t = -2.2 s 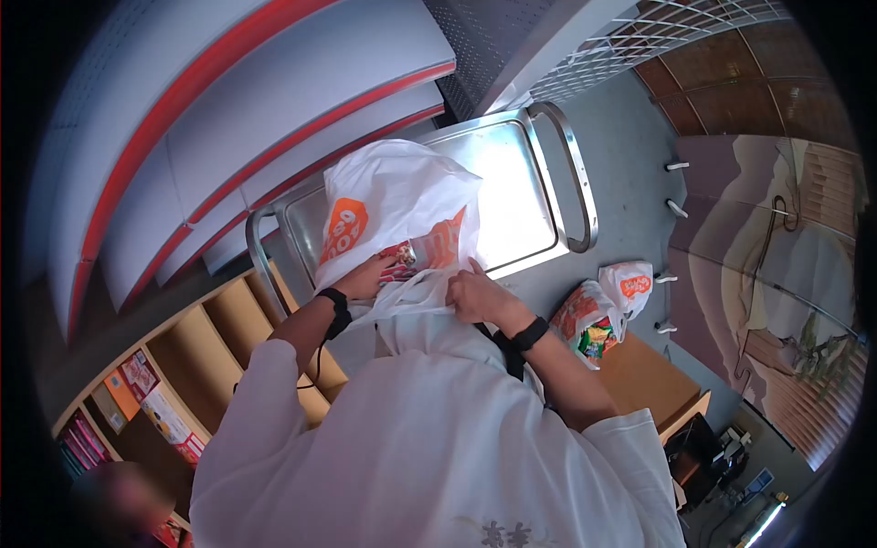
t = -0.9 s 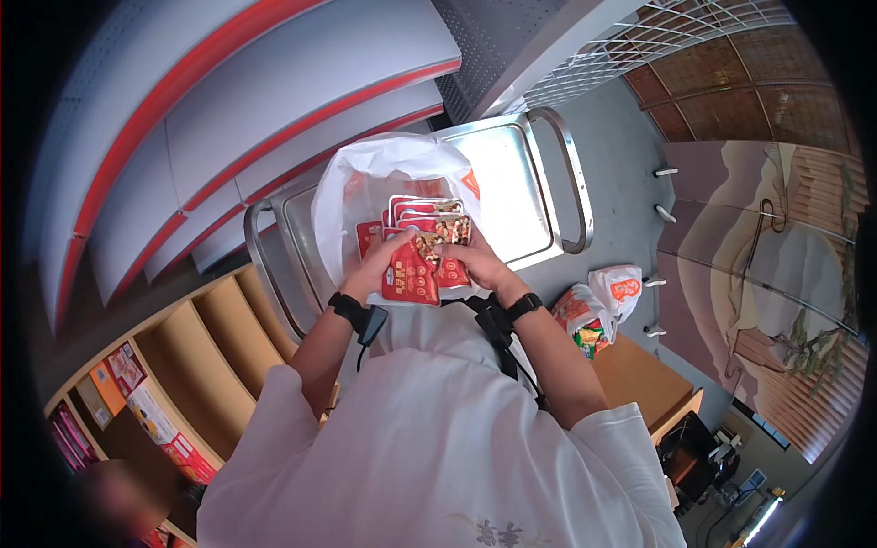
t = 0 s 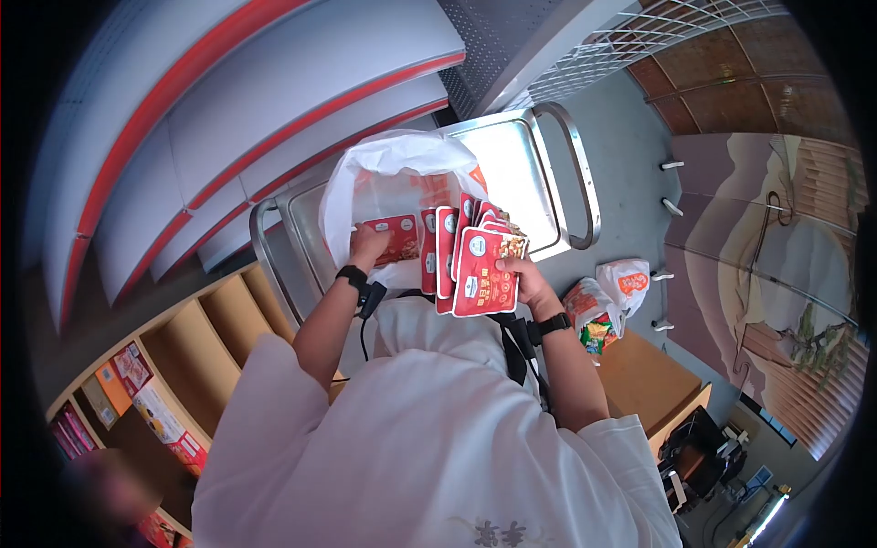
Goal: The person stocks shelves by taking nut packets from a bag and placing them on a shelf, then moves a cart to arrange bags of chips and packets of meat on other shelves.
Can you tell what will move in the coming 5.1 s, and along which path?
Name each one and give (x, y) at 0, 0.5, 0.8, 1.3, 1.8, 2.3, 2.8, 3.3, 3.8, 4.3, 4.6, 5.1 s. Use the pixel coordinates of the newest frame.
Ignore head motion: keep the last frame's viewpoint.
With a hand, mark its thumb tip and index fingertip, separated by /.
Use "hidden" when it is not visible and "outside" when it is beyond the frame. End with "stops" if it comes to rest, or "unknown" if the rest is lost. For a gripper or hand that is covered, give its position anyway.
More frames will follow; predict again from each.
stack of red nut packets: (473, 258) (495, 263) (530, 281) (581, 383) (463, 443) (363, 527) (329, 523) (241, 487) (203, 435) (170, 360) (158, 278) (187, 175)
single red nut packet: (395, 238) (410, 241) (404, 247) (525, 428) hidden hidden hidden hidden hidden hidden hidden hidden
left hand: (392, 226)/(368, 226) (379, 237)/(375, 230) (390, 239)/(395, 237) (521, 385)/(514, 399) (407, 465)/(416, 448) (373, 543)/(343, 527) (343, 531)/(313, 524) (247, 494)/(223, 485) (192, 437)/(186, 424) (151, 375)/(152, 354) (132, 300)/(136, 277) (168, 186)/(167, 174)
right hand: (497, 262)/(484, 243) (523, 272)/(505, 253) (559, 293)/(540, 272) (613, 374)/(592, 351) (492, 436)/(464, 421) (377, 527)/(343, 512) (323, 524)/(313, 512) (237, 489)/(227, 474) (194, 440)/(191, 419) (167, 352)/(171, 344) (164, 264)/(168, 257) (181, 169)/(191, 161)

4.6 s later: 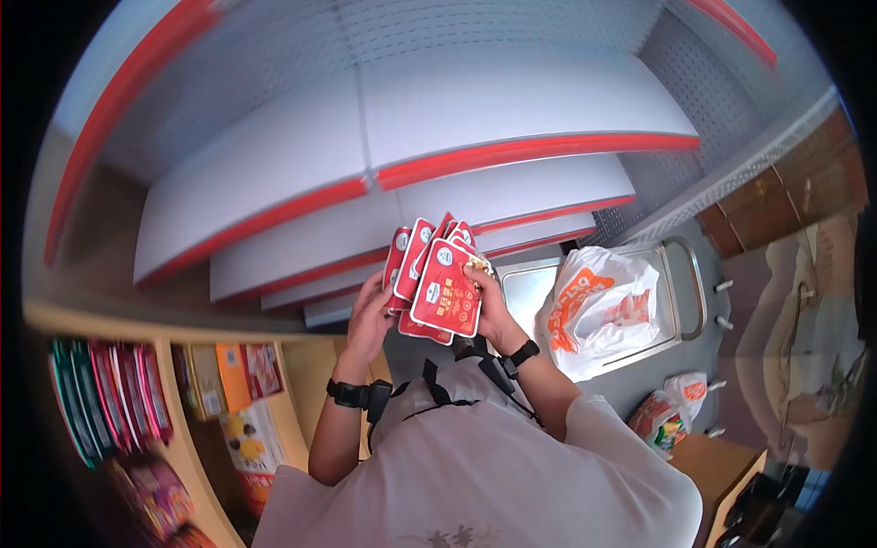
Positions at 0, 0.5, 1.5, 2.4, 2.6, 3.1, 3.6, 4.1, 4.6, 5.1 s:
stack of red nut packets: (438, 279) (458, 207) (440, 204) (445, 207) (443, 207) (438, 208) (431, 209) (431, 212) (391, 222) (392, 226)
left hand: (385, 287)/(388, 268) (438, 206)/(418, 196) (402, 206)/(398, 194) (421, 246)/(413, 191) (411, 247)/(395, 192) (422, 237)/(433, 181) (401, 245)/(401, 195) (417, 242)/(423, 183) (373, 249)/(355, 208) (370, 251)/(355, 207)
right hand: (465, 268)/(449, 266) (463, 199)/(467, 198) (440, 218)/(468, 202) (480, 195)/(483, 203) (469, 210)/(478, 216) (459, 208)/(475, 207) (465, 201)/(472, 201) (437, 203)/(454, 197) (420, 214)/(443, 196) (420, 211)/(436, 202)

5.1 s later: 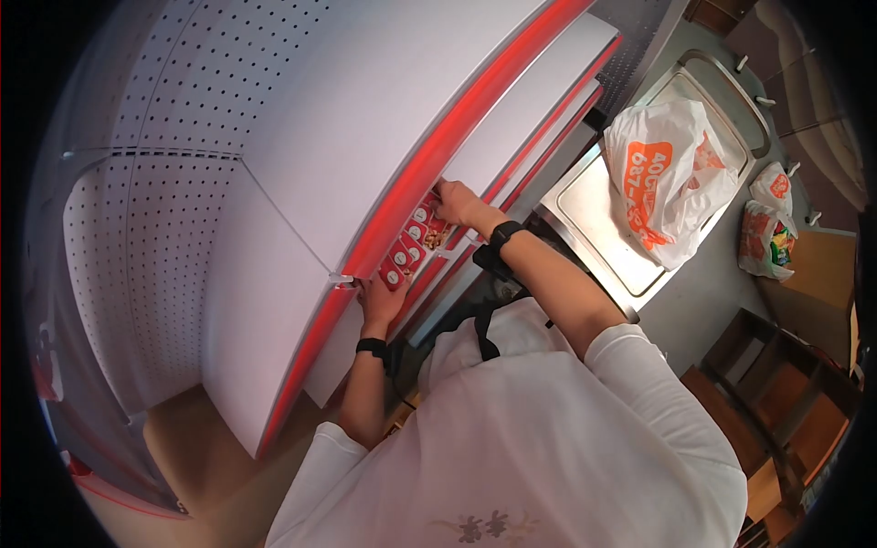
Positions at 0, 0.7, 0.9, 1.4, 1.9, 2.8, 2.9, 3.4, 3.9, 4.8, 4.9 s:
stack of red nut packets: (414, 244) (413, 247) (412, 248) (407, 255) (421, 241) (412, 248) (411, 246) (413, 240) (411, 252) (437, 223) (433, 231)
left hand: (413, 283)/(365, 255) (408, 291)/(375, 251) (398, 291)/(379, 273) (391, 303)/(356, 283) (409, 275)/(398, 280) (393, 303)/(377, 274) (396, 302)/(379, 270) (409, 294)/(363, 247) (386, 243)/(375, 235) (378, 249)/(372, 251) (377, 243)/(373, 248)
right hand: (429, 208)/(436, 185) (422, 196)/(431, 184) (424, 174)/(429, 161) (453, 129)/(456, 122) (442, 172)/(440, 166) (419, 201)/(414, 193) (422, 200)/(416, 193) (411, 184)/(412, 163) (378, 164)/(376, 147) (487, 147)/(484, 145) (483, 126)/(482, 127)

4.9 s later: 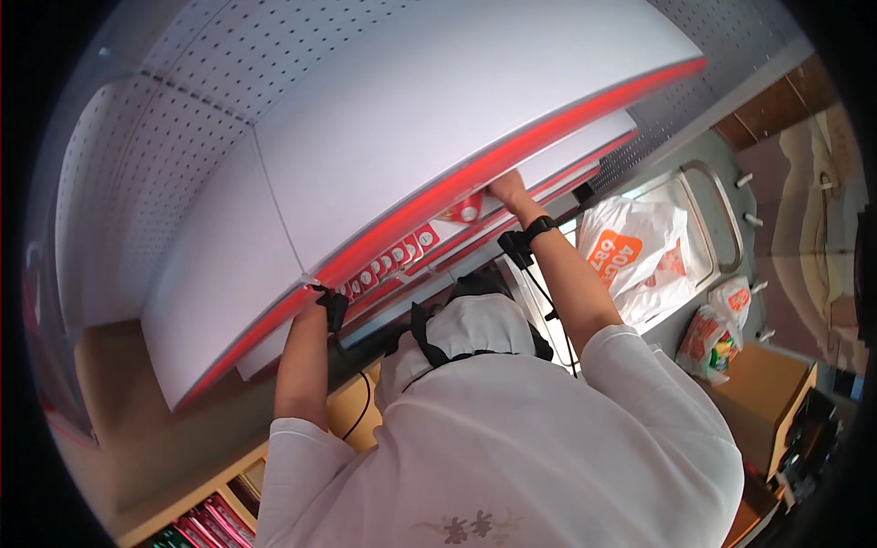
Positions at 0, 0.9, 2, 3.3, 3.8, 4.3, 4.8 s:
stack of red nut packets: (400, 253) (385, 260) (376, 243) stops
steel cart: (630, 258) (630, 258) (630, 258) (630, 258) (685, 249) (706, 233) (729, 221)
left hand: (346, 247)/(340, 249) (343, 285)/(313, 278) (349, 289)/(343, 290) (687, 306)/(679, 307) (727, 222)/(714, 226) (734, 224)/(726, 228) (741, 224)/(736, 236)
right hand: (478, 173)/(478, 174) (454, 195)/(459, 181) (562, 489)/(560, 487) (697, 421)/(691, 423) (719, 402)/(714, 404) (749, 371)/(747, 371) (785, 224)/(782, 226)

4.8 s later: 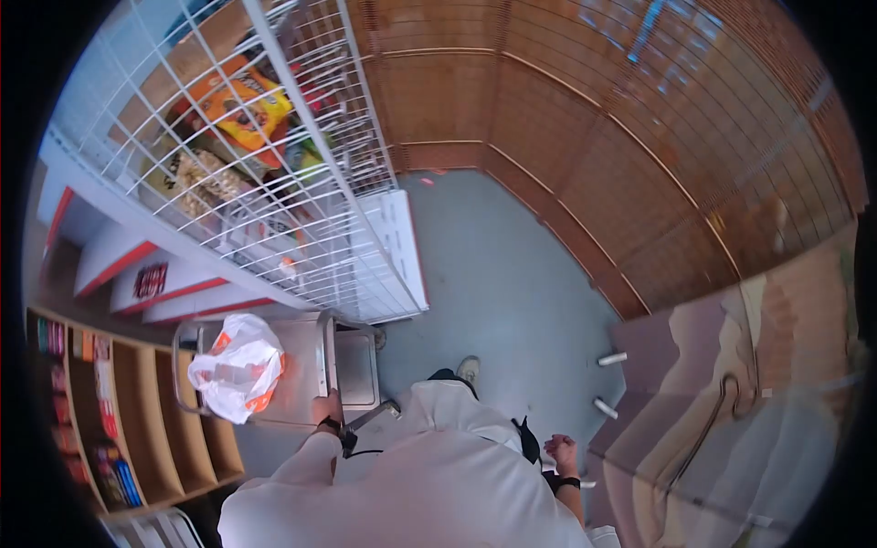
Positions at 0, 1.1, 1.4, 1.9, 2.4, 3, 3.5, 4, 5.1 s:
steel cart: (281, 370) (301, 392) (304, 403) (290, 405) (253, 392) (226, 366) (218, 366) (213, 365) (224, 355)
left hand: (332, 391)/(327, 401) (371, 380)/(360, 390) (376, 384)/(362, 386) (353, 407)/(343, 403) (298, 410)/(288, 404) (249, 383)/(248, 389) (231, 374)/(234, 384) (221, 373)/(223, 383) (356, 476)/(368, 477)
right hand: (554, 439)/(551, 439) (469, 242)/(469, 244) (375, 320)/(368, 319) (338, 349)/(318, 353) (289, 351)/(281, 352) (252, 341)/(253, 342) (239, 336)/(241, 336) (229, 335)/(232, 335) (234, 314)/(223, 316)

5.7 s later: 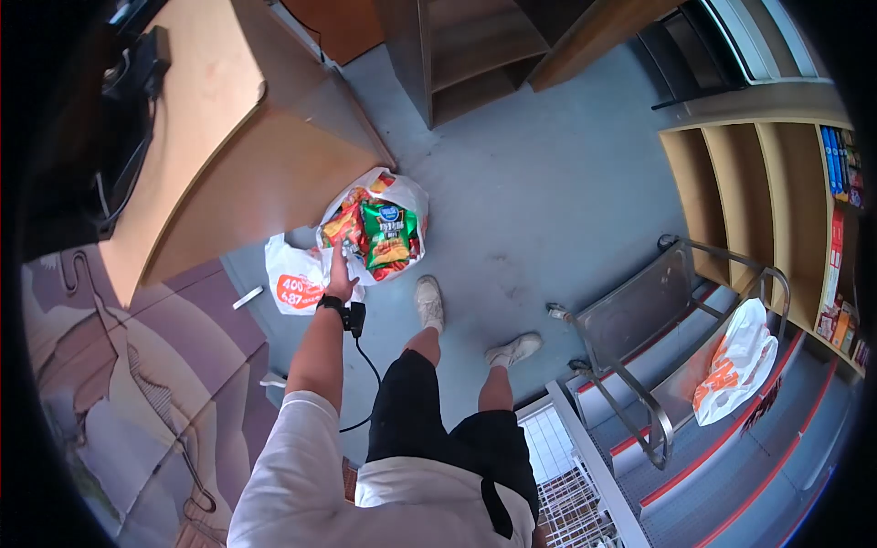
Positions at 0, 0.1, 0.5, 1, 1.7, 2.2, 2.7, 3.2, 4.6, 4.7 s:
white plastic bag with orange print: (734, 363) (734, 363) (734, 363) (734, 363) (734, 363) (734, 363) (783, 378) (787, 406) stops
plastic bag full of snacks: (374, 226) (374, 226) (376, 224) (373, 240) (554, 330) (788, 385) (825, 372) (805, 436) (758, 448) (758, 448)
green bag of chips: (388, 234) (388, 234) (388, 234) (391, 289) (631, 378) hidden hidden hidden (747, 467) (747, 476)
left hand: (337, 241)/(338, 246) (340, 229)/(339, 238) (364, 182)/(348, 203) (356, 279)/(357, 275) (557, 418)/(597, 346) unknown
right hand: (534, 508)/(540, 501) (532, 503)/(538, 497) (526, 487)/(530, 483) (520, 475)/(520, 472) (573, 478)/(566, 476) (713, 412)/(705, 405) (779, 388)/(779, 378) (702, 446)/(706, 440) (759, 468)/(743, 476) (759, 483)/(744, 486)

